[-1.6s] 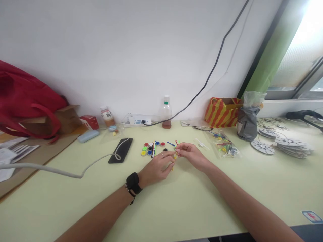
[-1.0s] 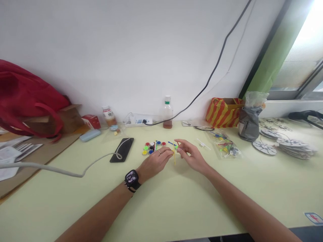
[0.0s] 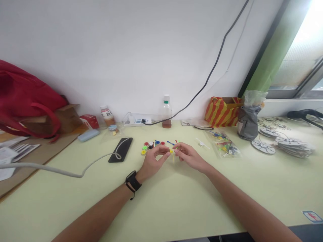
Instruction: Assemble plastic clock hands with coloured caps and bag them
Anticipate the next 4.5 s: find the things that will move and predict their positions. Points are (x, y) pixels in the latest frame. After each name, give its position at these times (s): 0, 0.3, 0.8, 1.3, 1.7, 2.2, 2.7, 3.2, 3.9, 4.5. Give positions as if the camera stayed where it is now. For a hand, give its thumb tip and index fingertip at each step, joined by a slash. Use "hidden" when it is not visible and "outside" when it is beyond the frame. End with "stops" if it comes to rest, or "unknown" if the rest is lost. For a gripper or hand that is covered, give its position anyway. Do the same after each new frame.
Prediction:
yellow clock hand with cap: (172, 153) (173, 153) (192, 134) (193, 144) stops
black clock hand: hidden hidden (185, 150) (185, 150) (184, 149) (183, 151) (175, 156) (171, 154) stops
left hand: (170, 154)/(169, 151) (171, 157)/(170, 153) (166, 157)/(169, 152) (169, 160)/(172, 157) (171, 161)/(170, 159) (172, 160)/(173, 154) (172, 160)/(172, 152) (171, 156)/(173, 152) (172, 161)/(173, 155) (171, 160)/(172, 154)
right hand: (174, 150)/(173, 151) (172, 154)/(172, 154) (192, 135)/(191, 134) (197, 146)/(195, 150) (188, 149)/(185, 151) (187, 151)/(186, 152) (179, 154)/(180, 156) (172, 153)/(171, 154) (173, 156)/(172, 159) (173, 157)/(173, 159)

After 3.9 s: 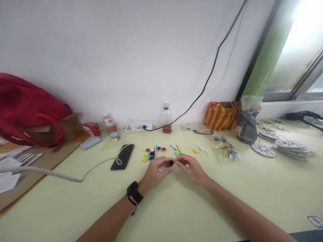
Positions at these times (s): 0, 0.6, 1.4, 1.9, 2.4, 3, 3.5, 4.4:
black cap: (171, 163) (171, 161) (173, 165) (173, 165) (169, 160) (171, 160) (172, 159) (194, 151)
black clock hand: (174, 161) (173, 163) (171, 166) (173, 167) (170, 161) (172, 160) (173, 159) (192, 150)
red cap: (164, 149) (164, 149) (164, 149) (164, 149) (164, 149) (164, 149) (164, 149) (169, 152)
left hand: (174, 168)/(175, 161) (173, 167)/(174, 160) (174, 170)/(175, 167) (173, 168)/(175, 166) (170, 163)/(169, 159) (172, 165)/(170, 160) (173, 166)/(171, 161) (173, 173)/(172, 153)
right hand: (175, 163)/(174, 165) (175, 163)/(175, 165) (175, 163)/(175, 163) (177, 161)/(176, 160) (178, 166)/(175, 150) (175, 164)/(174, 162) (174, 162)/(173, 162) (194, 152)/(191, 150)

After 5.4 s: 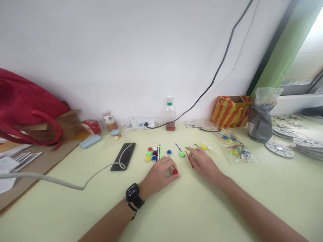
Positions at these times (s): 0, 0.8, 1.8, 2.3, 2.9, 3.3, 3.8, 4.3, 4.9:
red cap: (175, 171) (171, 160) (176, 164) (177, 165) (178, 170) (180, 168) (177, 164) (178, 163) (193, 151)
red clock hand: (190, 159) (188, 166) (178, 165) (177, 167) (179, 171) (181, 172) (179, 166) (180, 165) (194, 150)
left hand: (179, 176)/(176, 173) (175, 166)/(173, 159) (181, 171)/(180, 164) (178, 171)/(178, 166) (180, 173)/(180, 171) (180, 171)/(181, 169) (176, 165)/(176, 160) (177, 166)/(175, 161) (175, 167)/(174, 151)
right hand: (193, 157)/(185, 149) (190, 164)/(188, 169) (181, 168)/(182, 168) (184, 162)/(182, 162) (184, 162)/(182, 160) (186, 159)/(183, 156) (190, 162)/(188, 144) (184, 164)/(184, 166) (194, 153)/(193, 154)

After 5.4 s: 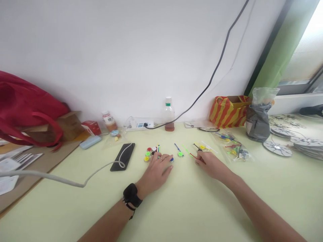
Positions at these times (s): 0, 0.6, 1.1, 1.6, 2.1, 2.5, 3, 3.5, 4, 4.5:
red clock hand: (195, 157) (197, 146) (203, 152) stops
blue cap: (172, 159) (174, 168) (174, 170) (174, 169) (173, 169) (173, 166) (173, 163) (172, 163) (174, 165) (175, 168)
blue clock hand: (178, 148) (178, 148) (178, 148) (181, 150) (181, 150) (182, 150) (171, 167) (174, 166) (174, 167) (173, 170)
left hand: (171, 167)/(176, 158) (173, 170)/(177, 169) (175, 172)/(178, 172) (177, 172)/(178, 169) (178, 171)/(178, 169) (178, 171)/(178, 166) (178, 167)/(180, 162) (176, 168)/(177, 161) (178, 170)/(178, 162) (178, 172)/(179, 166)
right hand: (200, 161)/(202, 164) (202, 151)/(200, 152) (184, 167)/(180, 161) (187, 165)/(184, 162) (187, 166)/(185, 161) (187, 162)/(185, 158) (181, 164)/(179, 162) (181, 165)/(180, 168) (181, 168)/(182, 169) (181, 166)/(183, 169)

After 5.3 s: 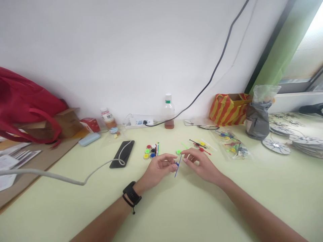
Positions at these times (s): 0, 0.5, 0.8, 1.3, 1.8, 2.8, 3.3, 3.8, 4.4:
blue cap: (177, 164) (175, 159) (175, 160) (175, 160) (176, 161) (176, 161) (176, 160) (177, 162) (197, 146)
blue clock hand: (178, 165) (176, 161) (177, 161) (177, 162) (177, 161) (177, 161) (178, 162) (178, 162) (196, 145)
left hand: (177, 167)/(177, 160) (174, 162)/(173, 157) (174, 161)/(174, 157) (175, 163)/(174, 158) (175, 164)/(175, 158) (175, 163)/(174, 158) (176, 164)/(175, 158) (177, 164)/(177, 161) (178, 163)/(180, 168)
right hand: (184, 159)/(180, 155) (183, 160)/(192, 177) (184, 160)/(185, 140) (185, 158)/(193, 174) (181, 166)/(176, 156) (180, 164)/(177, 156) (180, 161)/(183, 164) (181, 165)/(177, 164) (201, 148)/(200, 153)

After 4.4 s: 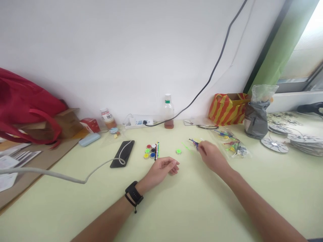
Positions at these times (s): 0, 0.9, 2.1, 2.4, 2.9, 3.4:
blue clock hand: (196, 144) hidden (202, 148) stops
green cap: (178, 152) (178, 152) (169, 163) (167, 164) (172, 159) (174, 160)
green clock hand: (186, 148) (187, 147) (177, 162) (181, 157) (177, 158) (178, 160)
left hand: (178, 162)/(180, 167) (189, 190)/(191, 164) (173, 164)/(174, 162) (171, 164)/(170, 161) (177, 163)/(173, 158) (177, 164)/(178, 159)
right hand: (200, 147)/(199, 152) (191, 151)/(191, 155) (183, 162)/(181, 165) (184, 157)/(180, 157) (180, 158)/(177, 158) (178, 159)/(180, 161)

